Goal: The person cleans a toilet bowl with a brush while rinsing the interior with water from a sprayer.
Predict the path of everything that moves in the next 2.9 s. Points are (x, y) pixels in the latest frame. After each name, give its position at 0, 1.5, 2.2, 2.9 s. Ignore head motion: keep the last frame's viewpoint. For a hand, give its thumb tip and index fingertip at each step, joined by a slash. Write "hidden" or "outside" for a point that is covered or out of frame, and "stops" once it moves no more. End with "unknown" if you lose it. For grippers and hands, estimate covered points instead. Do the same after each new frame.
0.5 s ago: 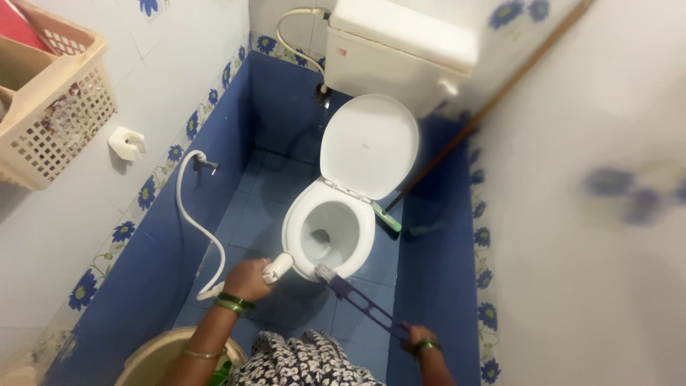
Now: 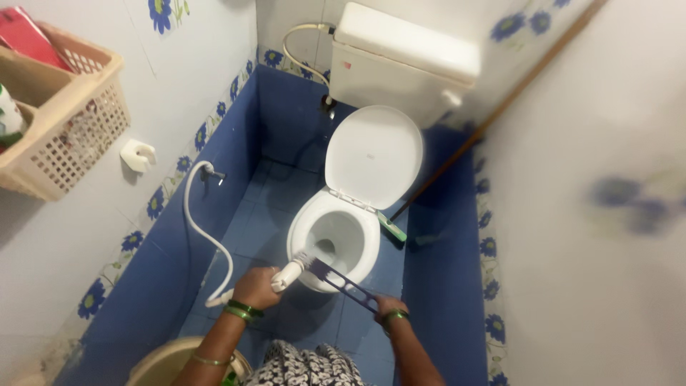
purple toilet brush: (345, 284) (352, 235) (398, 282) (387, 306)
white handheld bidet sprayer: (285, 277) (302, 279) (324, 280) (325, 280)
left hand: (281, 284)/(280, 277) (301, 287)/(301, 275) (319, 286)/(320, 278) (320, 289)/(322, 277)
right hand: (380, 317)/(374, 298) (362, 277)/(373, 265) (393, 309)/(406, 304) (405, 351)/(414, 332)

